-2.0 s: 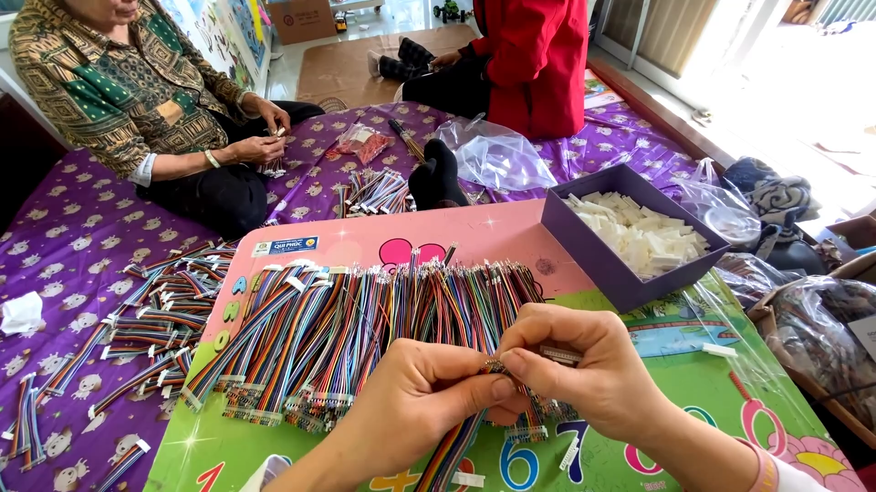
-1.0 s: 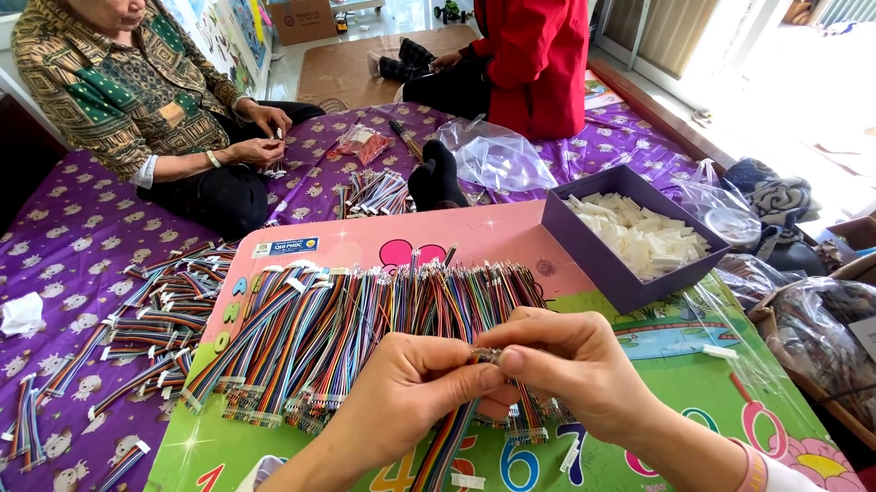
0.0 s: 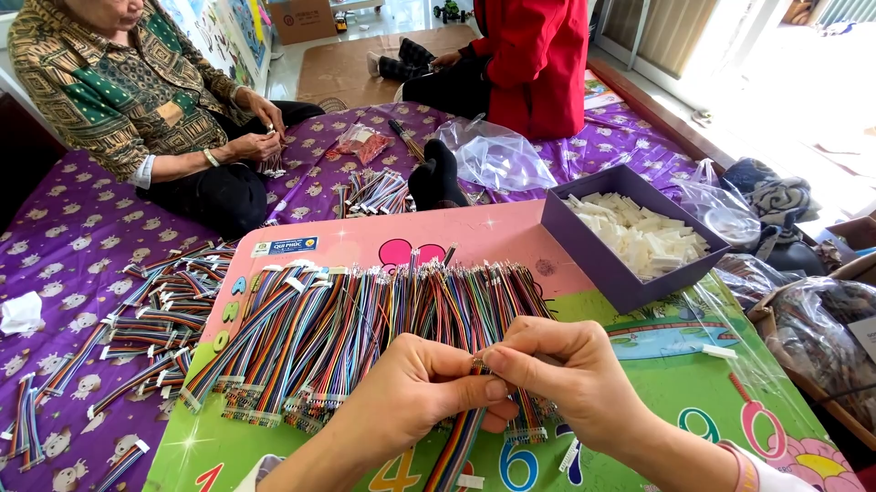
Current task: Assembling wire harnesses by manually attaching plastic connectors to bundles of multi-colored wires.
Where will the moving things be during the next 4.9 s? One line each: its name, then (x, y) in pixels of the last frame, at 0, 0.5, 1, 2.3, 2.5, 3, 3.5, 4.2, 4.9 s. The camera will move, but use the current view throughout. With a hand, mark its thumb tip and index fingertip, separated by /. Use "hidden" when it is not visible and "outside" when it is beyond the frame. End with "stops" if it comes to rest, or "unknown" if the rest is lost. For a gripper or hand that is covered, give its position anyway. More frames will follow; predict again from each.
multicolored wire bundle: (461, 432) (466, 437) (473, 363) (494, 348) (433, 389) (420, 413) (411, 416) (413, 412) (417, 410)
white plastic connector: hidden hidden hidden (554, 384) (560, 384) (533, 354) (503, 362) (499, 363) (495, 364)
left hand: (498, 393)/(510, 393) (501, 396)/(513, 400) (488, 368)/(500, 372) (490, 359)/(511, 362) (482, 360)/(490, 378) (485, 385)/(482, 405) (470, 394)/(468, 417) stops
right hand: (497, 359)/(489, 368) (493, 373)/(494, 399) (512, 331)/(504, 338) (514, 331)/(494, 323) (515, 336)/(486, 325) (513, 372)/(472, 343) (520, 372)/(508, 359) (515, 367)/(499, 362) (511, 369)/(495, 358)

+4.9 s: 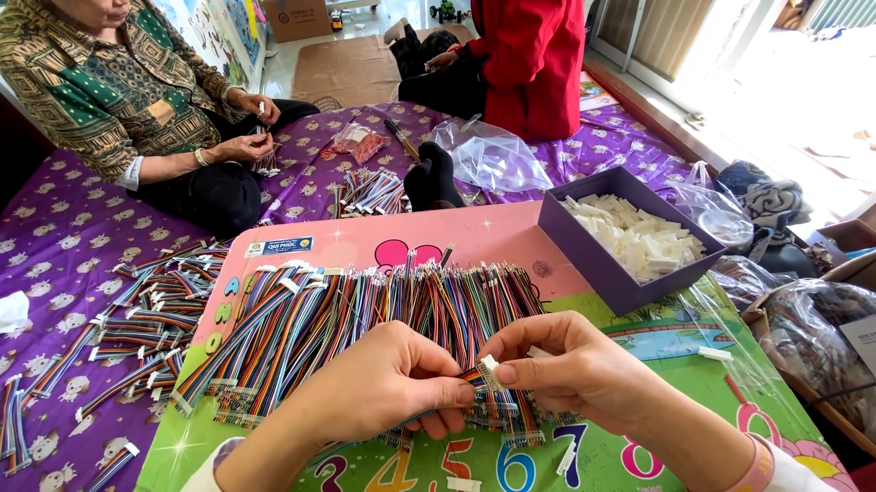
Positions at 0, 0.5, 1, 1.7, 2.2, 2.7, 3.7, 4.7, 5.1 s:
white plastic connector: (490, 369) (486, 371) (484, 374) (487, 373) (488, 360) (489, 351) (490, 370) (486, 373) (483, 373)
left hand: (462, 398)/(460, 419) (459, 398)/(454, 417) (462, 403)/(457, 421) (463, 400)/(461, 418) (464, 388)/(465, 408) (464, 381)/(465, 401) (474, 399)/(469, 418) (461, 404)/(456, 421) (461, 399)/(456, 418)
right hand: (506, 375)/(490, 363) (498, 381)/(486, 365) (498, 383)/(486, 367) (500, 383)/(487, 371) (498, 376)/(482, 354) (502, 373)/(484, 345) (502, 378)/(487, 369) stops

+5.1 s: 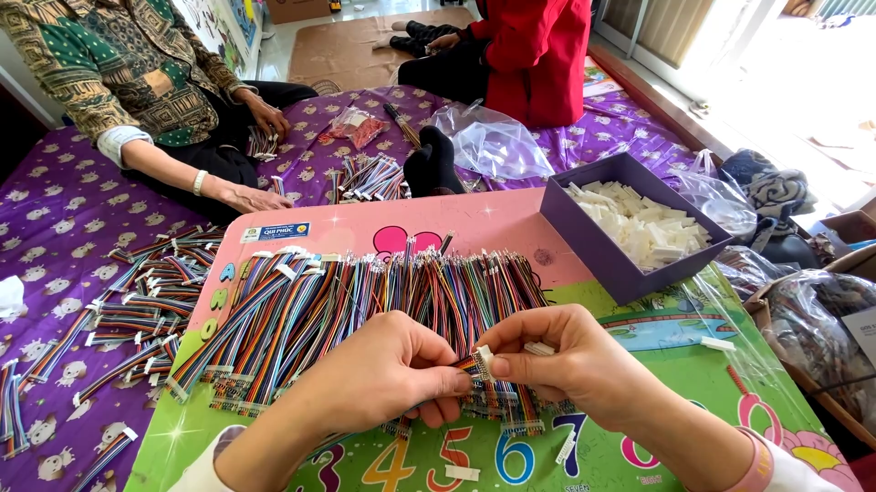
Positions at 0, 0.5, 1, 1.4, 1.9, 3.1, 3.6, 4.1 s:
multicolored wire bundle: (408, 409) (407, 411) (417, 394) (424, 388) (424, 382) (426, 388) (426, 396) (413, 398)
left hand: (462, 386)/(457, 406) (462, 387)/(454, 410) (461, 377)/(456, 401) (457, 385)/(447, 412) (452, 355)/(466, 353) (461, 347)/(464, 354) (460, 353)/(465, 355) (455, 342)/(458, 355)
right hand: (496, 370)/(484, 355) (498, 367)/(485, 353) (490, 365)/(481, 356) (487, 378)/(479, 367) (492, 359)/(485, 351) (505, 355)/(490, 342) stops

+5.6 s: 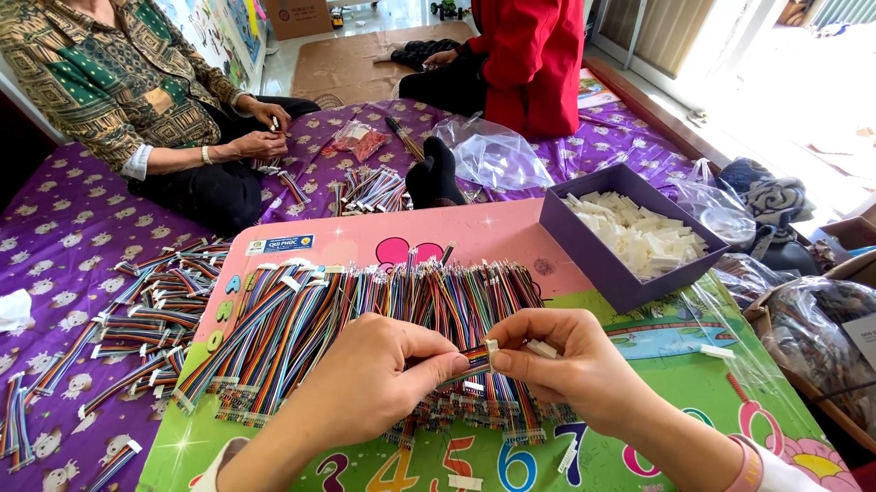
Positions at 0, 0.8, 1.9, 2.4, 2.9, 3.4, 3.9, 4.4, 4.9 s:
multicolored wire bundle: (431, 385) (425, 386) (426, 394) (440, 386) (442, 357) (442, 351) (407, 325) (266, 313) hidden
white plastic connector: (493, 353) (484, 355) (479, 366) (481, 365) (485, 336) (487, 338) (462, 297) (297, 264) hidden
white plastic connector: (542, 348) (532, 357) (527, 361) (528, 363) (531, 340) (534, 344) hidden hidden hidden
left hand: (454, 367)/(447, 383) (465, 382)/(460, 408) (446, 361)/(440, 377) (449, 364)/(442, 372) (459, 342)/(457, 358) (461, 360)/(456, 370) (401, 342)/(422, 320) (299, 277)/(293, 248) (526, 417)/(528, 403)
right hand: (497, 362)/(490, 350) (489, 371)/(481, 358) (485, 373)/(481, 364) (488, 375)/(480, 370) (492, 346)/(483, 339) (496, 349)/(482, 333) (530, 301)/(507, 297) (527, 324)/(566, 360) (525, 328)/(554, 361)

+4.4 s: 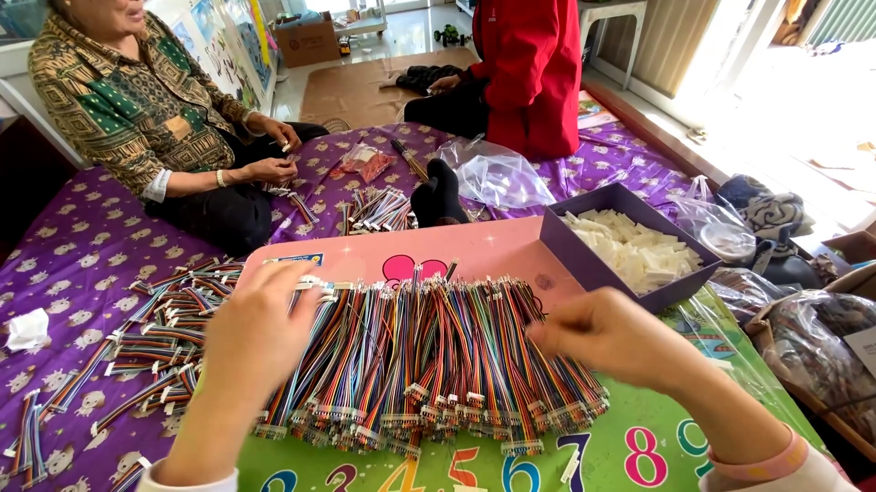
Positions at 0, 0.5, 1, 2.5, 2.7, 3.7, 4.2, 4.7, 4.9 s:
white plastic connector: hidden hidden hidden hidden hidden (526, 397) (519, 414) (527, 393) (530, 385)
multicolored wire bundle: hidden hidden (534, 388) (446, 303) (447, 301) (453, 318) (444, 330) (423, 375) (461, 403)
left hand: (312, 293)/(307, 266) (531, 427)/(532, 413) (542, 432)/(548, 359) (476, 348)/(459, 367) (481, 349)/(470, 367) (471, 342)/(499, 341) (451, 331)/(477, 335) (421, 307)/(444, 306) (490, 366)/(499, 380)
right hand: (530, 338)/(569, 372) (529, 342)/(557, 374) (535, 426)/(571, 438) (500, 356)/(488, 372) (488, 379)/(506, 404) (483, 406)/(520, 430) (476, 425)/(517, 443) (482, 385)/(469, 379) (498, 346)/(476, 349)

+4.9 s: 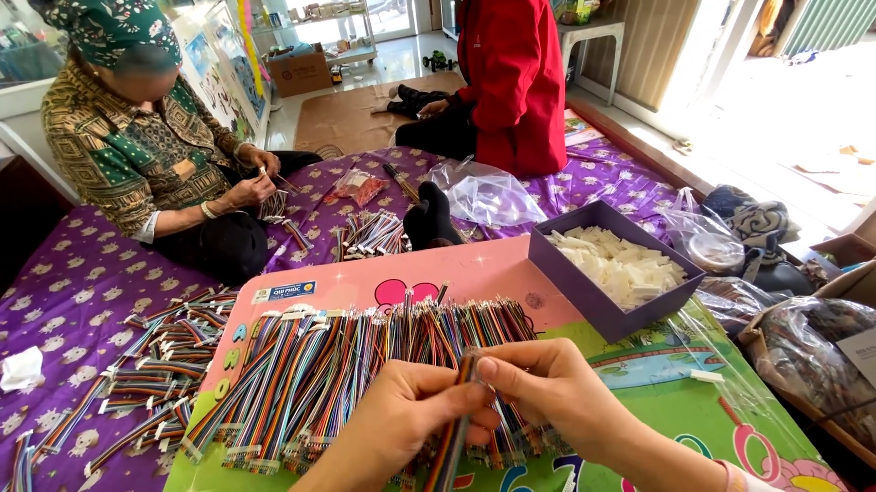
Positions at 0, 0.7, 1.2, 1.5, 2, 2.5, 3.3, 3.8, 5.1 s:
white plastic connector: (522, 408) (532, 379) (532, 378) (532, 377) (532, 376) hidden hidden hidden hidden
multicolored wire bundle: (453, 430) (455, 435) (457, 439) (458, 442) (460, 449) (462, 445) (455, 439) (458, 438) (460, 433)
left hand: (480, 392)/(490, 405) (482, 398)/(494, 406) (484, 410)/(495, 420) (486, 416)/(495, 428) (490, 420)/(499, 434) (489, 413)/(502, 424) (477, 404)/(489, 418) (481, 415)/(494, 418) (485, 414)/(491, 432)
right hand: (488, 370)/(467, 373) (486, 377)/(473, 365) (495, 366)/(479, 374) (499, 370)/(483, 371) (498, 381)/(494, 388) (529, 346)/(502, 309) (494, 378)/(474, 373) (505, 364)/(477, 364) (499, 372)/(490, 381)

